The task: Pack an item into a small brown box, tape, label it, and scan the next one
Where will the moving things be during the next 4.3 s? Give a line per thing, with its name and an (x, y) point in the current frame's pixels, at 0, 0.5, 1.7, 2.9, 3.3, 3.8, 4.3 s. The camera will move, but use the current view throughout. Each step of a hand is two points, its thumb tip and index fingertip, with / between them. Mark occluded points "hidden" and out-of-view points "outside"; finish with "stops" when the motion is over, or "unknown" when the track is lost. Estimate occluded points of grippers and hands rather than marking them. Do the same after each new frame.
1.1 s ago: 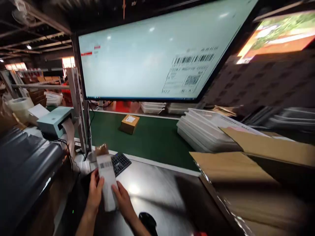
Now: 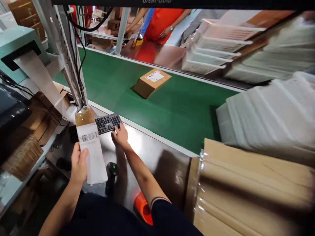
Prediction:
white and gold packet with barcode: (91, 146) (95, 134) (93, 133) (90, 134) (90, 136) (86, 137) (87, 136)
left hand: (87, 146)/(86, 144) (91, 135)/(90, 134) (94, 135)/(87, 133) (93, 136)/(86, 134) (93, 136)/(85, 134) (90, 138)/(83, 136) (91, 137)/(83, 134)

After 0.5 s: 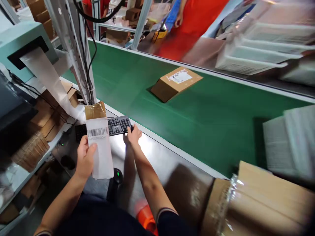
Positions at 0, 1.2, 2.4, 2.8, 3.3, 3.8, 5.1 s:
white and gold packet with barcode: (99, 141) (97, 139) (93, 141) (93, 143) (89, 144) (90, 142) (88, 148)
left hand: (95, 142)/(94, 140) (97, 142)/(91, 138) (97, 144)/(89, 139) (96, 144)/(89, 140) (92, 146)/(86, 141) (93, 145)/(87, 140) (88, 146)/(87, 139)

